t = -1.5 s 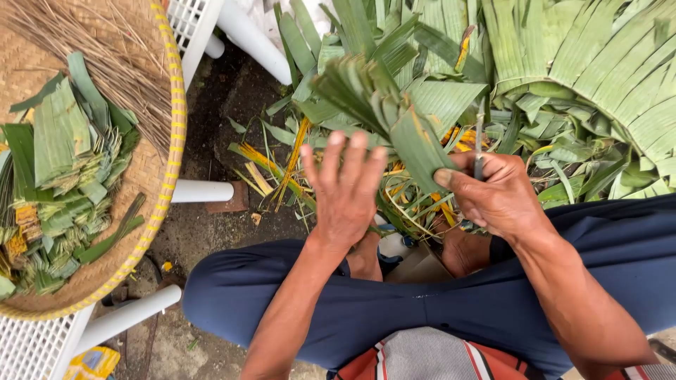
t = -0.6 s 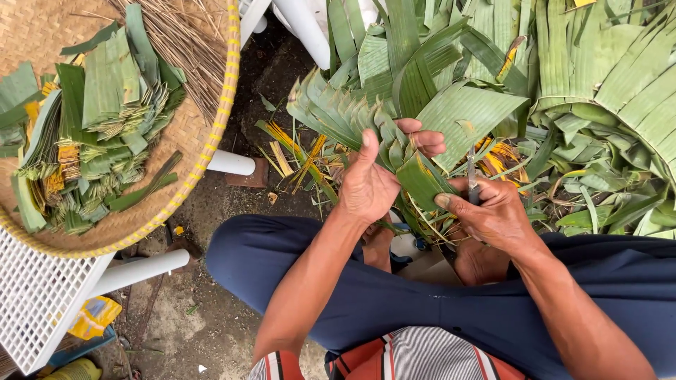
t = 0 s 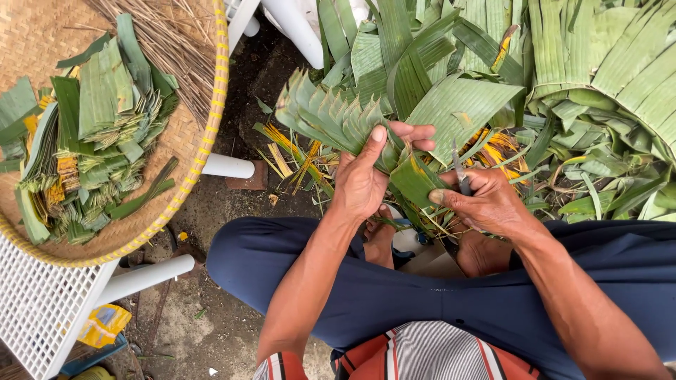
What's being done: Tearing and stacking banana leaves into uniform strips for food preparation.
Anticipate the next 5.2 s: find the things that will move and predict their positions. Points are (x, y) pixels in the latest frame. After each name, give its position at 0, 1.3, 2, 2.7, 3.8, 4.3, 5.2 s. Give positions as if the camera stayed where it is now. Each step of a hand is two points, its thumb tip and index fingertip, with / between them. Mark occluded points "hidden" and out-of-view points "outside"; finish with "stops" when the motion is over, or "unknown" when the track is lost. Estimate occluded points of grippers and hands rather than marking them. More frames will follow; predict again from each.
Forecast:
stack of banana leaf strips: (361, 131) (367, 129) (370, 134) (362, 132) (360, 115) (360, 117) (352, 114)
small black-handled knife: (461, 174) (436, 172) (455, 169) (446, 176) (472, 150) (458, 189) (480, 153)
left hand: (376, 131)/(407, 126) (385, 122)/(408, 121) (376, 118)/(397, 120) (369, 116)/(388, 120) (412, 158)/(412, 105) (398, 143)/(395, 99) (408, 146)/(403, 106)
right hand: (443, 195)/(436, 181) (423, 184)/(429, 171) (439, 190)/(442, 187) (425, 189)/(424, 187) (447, 168)/(447, 166) (493, 182)/(444, 195) (497, 153)/(443, 157)

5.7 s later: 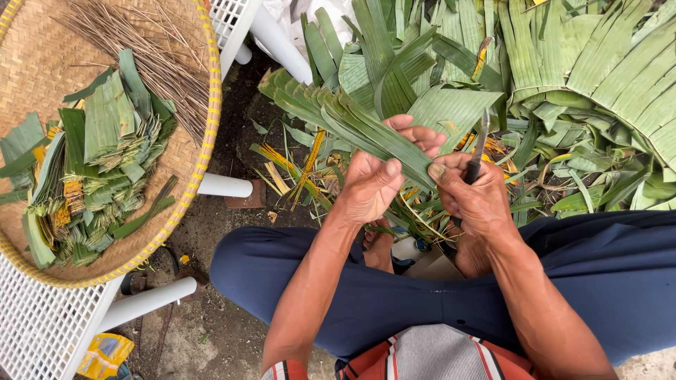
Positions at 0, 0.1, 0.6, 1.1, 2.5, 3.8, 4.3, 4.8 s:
stack of banana leaf strips: (354, 125) (360, 121) (398, 80) (391, 109) (396, 104) (350, 99) (375, 101) (404, 113)
small black-handled knife: (477, 154) (484, 154) (533, 130) (501, 145) (509, 139) (443, 167) (464, 133) (474, 119)
left hand: (400, 163)/(410, 115) (391, 155)/(405, 111) (388, 179)/(360, 144) (383, 133)/(394, 138) (392, 132)/(401, 136) (380, 122)/(387, 110) (392, 131)/(402, 125) (404, 136)/(428, 138)
right hand: (433, 170)/(435, 170) (440, 166)/(443, 162) (475, 140)/(478, 141) (449, 151)/(453, 155) (463, 151)/(464, 154) (407, 172)/(406, 175) (464, 141)/(444, 138) (438, 125)/(446, 109)

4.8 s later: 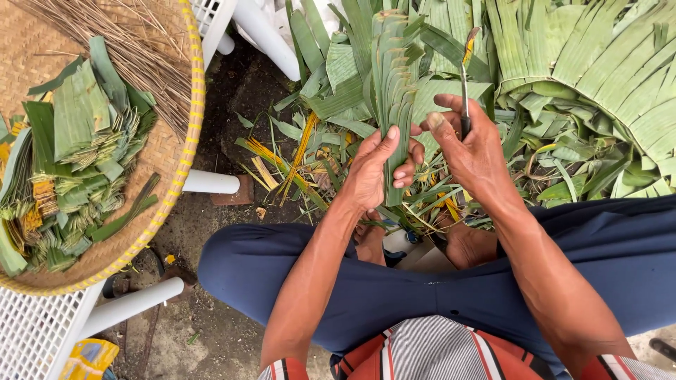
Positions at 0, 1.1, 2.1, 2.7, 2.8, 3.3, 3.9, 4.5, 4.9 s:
stack of banana leaf strips: (393, 103) (394, 103) (385, 96) (385, 97) (387, 97) (366, 101) (368, 99) (420, 108) (417, 126)
small black-handled knife: (465, 108) (462, 142) (432, 129) (439, 124) (436, 126) (456, 126) (448, 119) (439, 113) (439, 114)
left hand: (394, 127)/(418, 129) (391, 128)/(414, 131) (394, 123)/(411, 116) (398, 122)/(410, 112) (400, 123)/(413, 113) (377, 119)/(398, 107) (372, 119)/(391, 113) (408, 136)/(421, 140) (412, 156)/(417, 152)
right hand: (429, 114)/(436, 98) (467, 132)/(430, 132) (402, 147)/(407, 143) (404, 144)/(409, 138) (405, 144)/(409, 142) (422, 136)/(419, 134) (506, 130)/(490, 136) (401, 137)/(442, 106) (411, 134)/(447, 102)

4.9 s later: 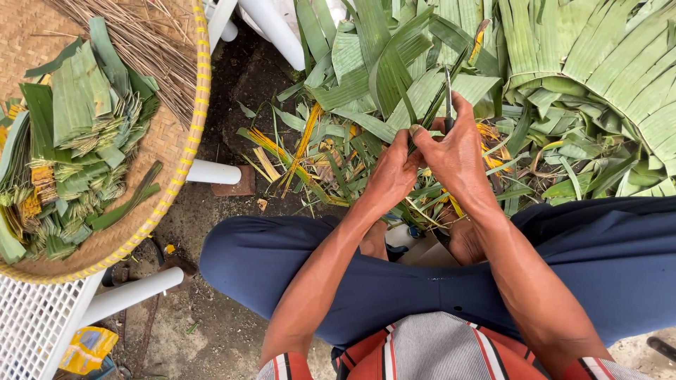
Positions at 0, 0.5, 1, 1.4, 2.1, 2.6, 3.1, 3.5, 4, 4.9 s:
stack of banana leaf strips: (425, 121) (413, 112) (440, 128) (438, 134) (423, 168) (424, 177) (436, 179) (450, 191) (461, 203) (440, 173)
small black-handled knife: (448, 109) (464, 145) (457, 154) (453, 153) (435, 143) (466, 163) (471, 166) (488, 178) (571, 147) (479, 175)
left hand: (419, 152)/(424, 147) (410, 134)/(427, 131) (425, 151)/(442, 151) (424, 158)/(439, 154) (404, 122)/(438, 157) (447, 159)/(423, 160) (450, 172)/(449, 183) (461, 191)/(463, 198) (463, 214)/(450, 176) (449, 170)/(463, 173)
right hand: (419, 129)/(456, 97) (469, 128)/(447, 124) (467, 144)/(449, 135) (464, 143)/(453, 136) (447, 154)/(430, 137) (466, 172)/(453, 124) (474, 178)/(474, 188) (508, 190)/(498, 185) (574, 160)/(568, 165) (492, 180)/(474, 151)

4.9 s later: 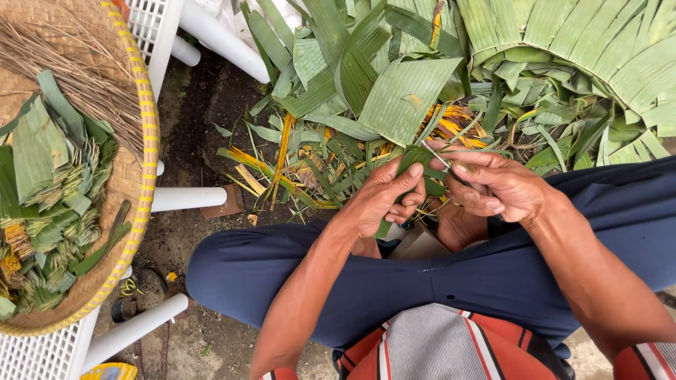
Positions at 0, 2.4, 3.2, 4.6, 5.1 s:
stack of banana leaf strips: (410, 169) (105, 103) hidden hidden hidden
small black-handled knife: (448, 166) (539, 25) (438, 59) stops
large split banana leaf: (407, 97) (407, 97) (407, 97) hidden (424, 7)
left hand: (417, 165)/(432, 165) (120, 93)/(109, 102) (353, 106)/(355, 96) (344, 89)/(348, 64) (281, 11)/(283, 9)
right hand: (462, 169)/(439, 143) (551, 49)/(552, 27) (406, 134)/(409, 139) unknown

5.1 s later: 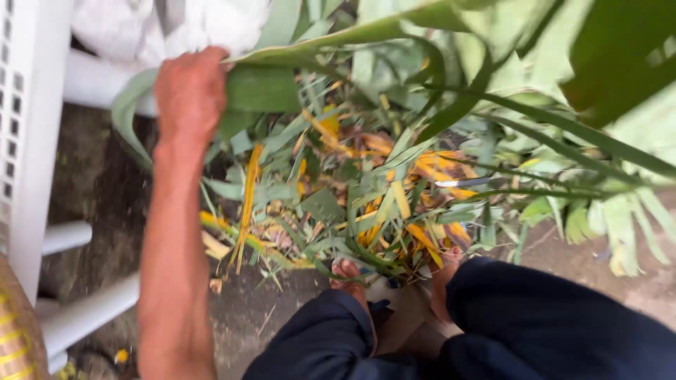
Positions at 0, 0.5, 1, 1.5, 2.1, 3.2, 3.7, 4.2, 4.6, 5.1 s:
large split banana leaf: (444, 47) (371, 99) (380, 138) (391, 152) (369, 114) (394, 129) (407, 141) (363, 137) (349, 129) (361, 148)
left hand: (222, 68)/(226, 64) (178, 191)/(190, 207) (356, 204)/(360, 202) (378, 175)/(396, 166) (371, 166)/(367, 146) (389, 179)/(386, 157) (397, 185)/(393, 165) (333, 181)/(354, 158) (330, 163)/(352, 149) (342, 171)/(382, 162)

